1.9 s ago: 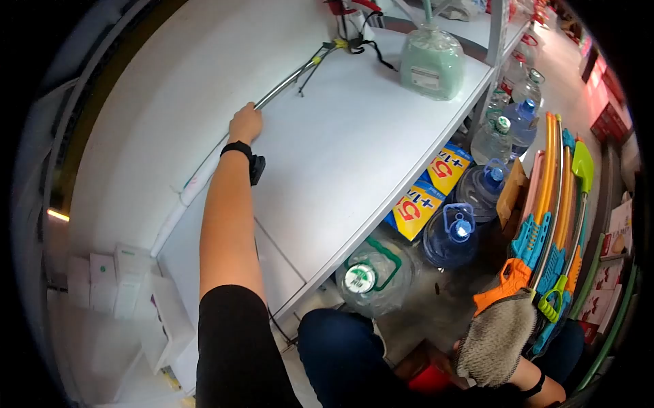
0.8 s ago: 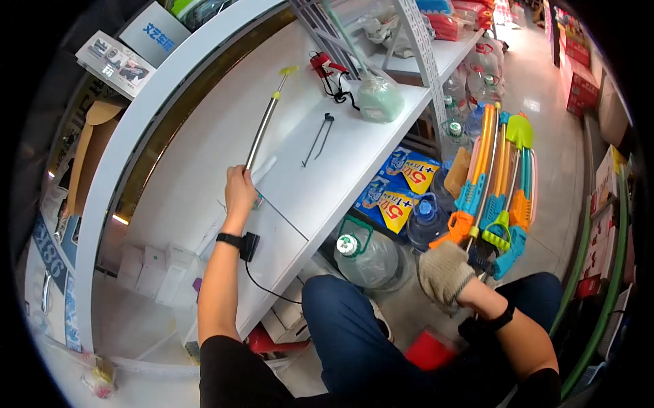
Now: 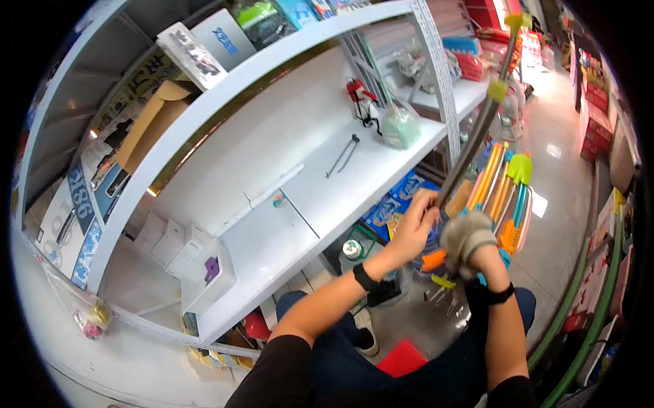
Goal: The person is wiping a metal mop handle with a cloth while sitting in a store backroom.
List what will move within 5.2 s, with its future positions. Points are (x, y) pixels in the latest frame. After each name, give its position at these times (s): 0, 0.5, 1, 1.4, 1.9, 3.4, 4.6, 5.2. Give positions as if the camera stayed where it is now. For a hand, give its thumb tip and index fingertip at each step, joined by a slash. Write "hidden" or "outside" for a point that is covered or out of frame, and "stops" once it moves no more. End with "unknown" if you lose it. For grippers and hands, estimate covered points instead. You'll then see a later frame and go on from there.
metal pole with yellow T-handle and blue tip: (467, 157) (394, 218) (427, 229) (455, 231) (452, 228) (468, 203) (485, 237) (459, 207)
grey-beige cleaning cloth: (466, 241) (445, 276) (445, 217) (459, 215) (455, 219) (449, 221) (538, 208) (463, 204)
left hand: (437, 210)/(440, 202) (382, 255)/(390, 252) (404, 269)/(406, 264) (421, 278)/(421, 273) (422, 279)/(423, 286) (419, 276)/(416, 254) (367, 229)/(385, 236) (368, 232)/(388, 241)
right hand: (457, 249)/(463, 247) (447, 264)/(436, 255) (442, 217)/(439, 208) (472, 199)/(464, 194) (452, 210)/(451, 205) (462, 211)/(449, 209) (557, 194)/(546, 196) (478, 188)/(467, 188)

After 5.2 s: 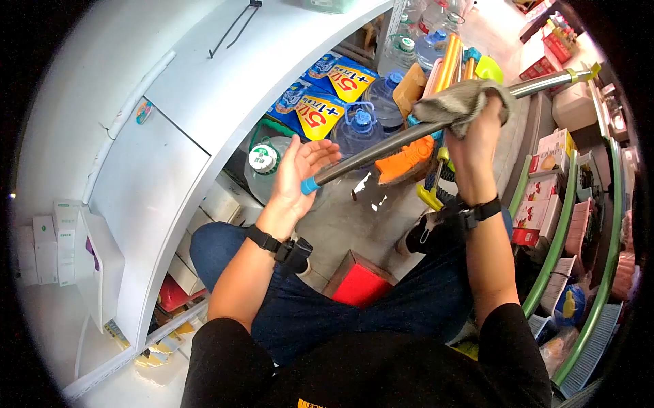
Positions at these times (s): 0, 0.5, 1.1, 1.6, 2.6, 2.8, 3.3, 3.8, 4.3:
metal pole with yellow T-handle and blue tip: (465, 109) (450, 54) (386, 55) (250, 94) (267, 112) (262, 109) (273, 113) (226, 118) (222, 140)
grey-beige cleaning cloth: (462, 104) (353, 156) (362, 187) (356, 213) (356, 208) (360, 207) (326, 213) (351, 254) (361, 280)
left hand: (295, 134)/(328, 144) (316, 146)/(346, 147) (313, 123)/(322, 112) (274, 106)/(289, 125) (267, 106)/(281, 132) (264, 106)/(280, 132) (277, 119)/(299, 142) (212, 107)/(235, 134) (192, 106)/(211, 127)
right hand: (490, 90)/(473, 84) (352, 148)/(349, 142) (348, 188)/(345, 177) (339, 225)/(335, 215) (378, 215)/(357, 191) (376, 206)/(356, 179) (318, 207)/(321, 179) (346, 229)/(321, 244) (343, 272)/(346, 282)

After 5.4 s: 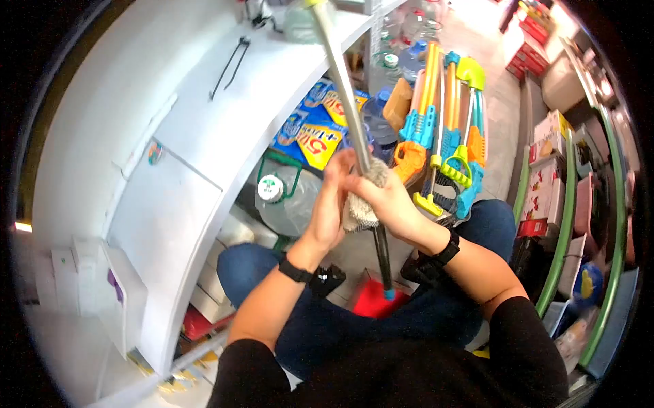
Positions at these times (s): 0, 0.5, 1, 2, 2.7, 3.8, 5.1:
metal pole with yellow T-handle and blue tip: (354, 128) (453, 108) (462, 152) (373, 191) (367, 178) (360, 174) (351, 168)
grey-beige cleaning cloth: (365, 196) (426, 143) (476, 124) (370, 182) (395, 150) (402, 137) (380, 160)
left hand: (325, 163)/(359, 148) (407, 202)/(391, 185) (383, 244)/(368, 245) (361, 193)/(362, 227) (358, 184)/(375, 199) (371, 195)/(361, 187) (354, 178)/(362, 178)
right hand: (350, 179)/(344, 174) (432, 113)/(422, 117) (497, 101)/(488, 104) (375, 171)/(362, 161) (397, 146)/(382, 140) (425, 122)/(392, 119) (392, 146)/(367, 153)

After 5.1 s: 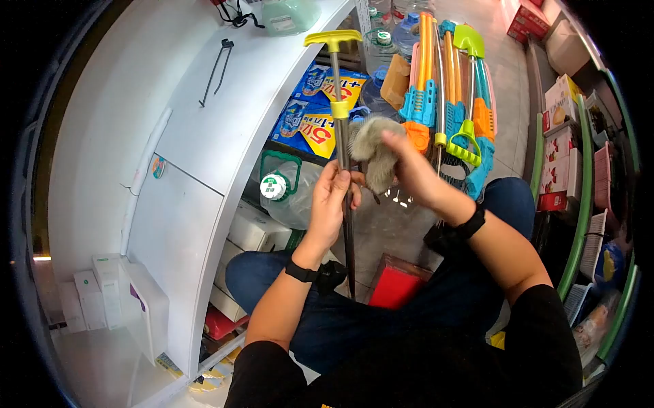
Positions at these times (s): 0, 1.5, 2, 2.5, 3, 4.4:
metal pole with yellow T-handle and blue tip: (343, 161) (365, 171) (372, 173) (367, 175) (374, 177) (366, 179)
grey-beige cleaning cloth: (373, 149) (399, 141) (396, 140) (395, 148) (394, 148) (390, 155)
left hand: (346, 171)/(358, 169) (357, 188)/(380, 195) (365, 187)/(382, 192) (364, 193)/(374, 207) (377, 194)/(375, 193) (364, 194)/(373, 213)
right hand: (383, 133)/(359, 142) (392, 123)/(380, 117) (384, 133)/(378, 130) (382, 139)/(375, 140) (379, 137)/(378, 143) (375, 146)/(377, 144)

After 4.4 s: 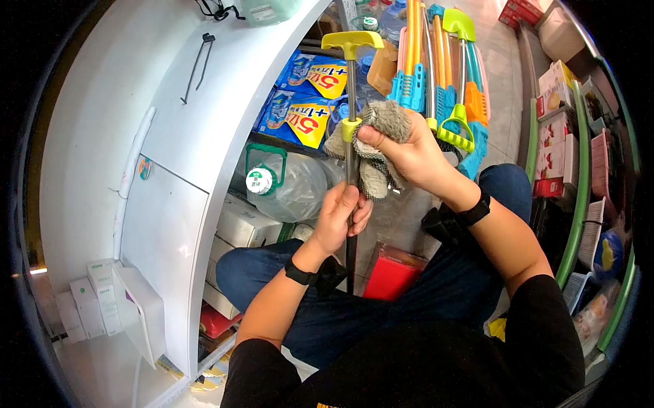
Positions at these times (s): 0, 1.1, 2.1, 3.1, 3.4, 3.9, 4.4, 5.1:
metal pole with yellow T-handle and blue tip: (352, 169) (356, 171) (356, 171) (345, 167) (358, 171) (306, 188) (266, 174) (258, 182)
grey-beige cleaning cloth: (375, 143) (376, 137) (375, 134) (375, 138) (373, 133) (361, 148) (350, 147) (328, 197)
left hand: (349, 185)/(361, 204) (364, 187)/(365, 200) (363, 187)/(371, 187) (345, 180)/(359, 173) (350, 179)/(367, 181) (342, 176)/(334, 165) (295, 159)/(298, 152) (287, 165)/(293, 160)
right hand: (358, 134)/(361, 132) (353, 144)/(359, 144) (354, 143)/(352, 138) (371, 120)/(358, 136) (367, 139)/(357, 154) (348, 167)/(344, 159) (360, 129)/(362, 116) (336, 191)/(320, 166)

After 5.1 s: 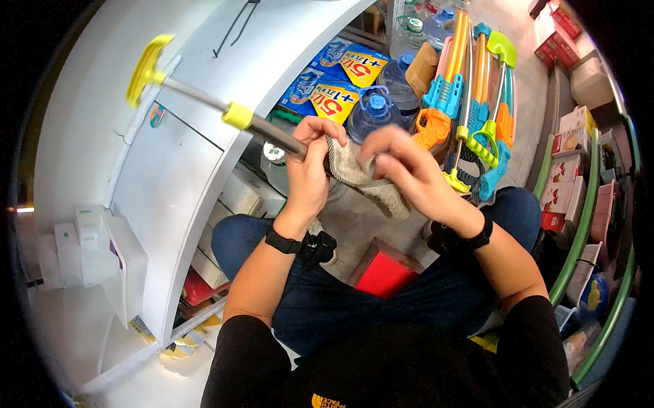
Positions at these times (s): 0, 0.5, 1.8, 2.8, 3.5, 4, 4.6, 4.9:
metal pole with yellow T-handle and blue tip: (291, 145) (294, 143) (368, 154) (393, 164) (392, 168) (382, 156) (390, 163) (380, 161)
grey-beige cleaning cloth: (363, 175) (359, 183) (423, 146) (414, 144) (418, 150) (431, 144) (414, 147) (419, 146)
left hand: (326, 134)/(334, 131) (335, 150)/(344, 148) (390, 163)/(383, 179) (394, 171)/(398, 187) (388, 170)/(399, 190) (370, 152)/(388, 179) (379, 161)/(397, 184) (365, 153)/(388, 184)
right hand: (373, 172)/(361, 142) (371, 164)/(373, 161) (421, 117)/(404, 118) (392, 143)/(392, 132) (396, 139)/(392, 132) (429, 116)/(400, 104) (403, 139)/(400, 136) (404, 132)/(395, 122)

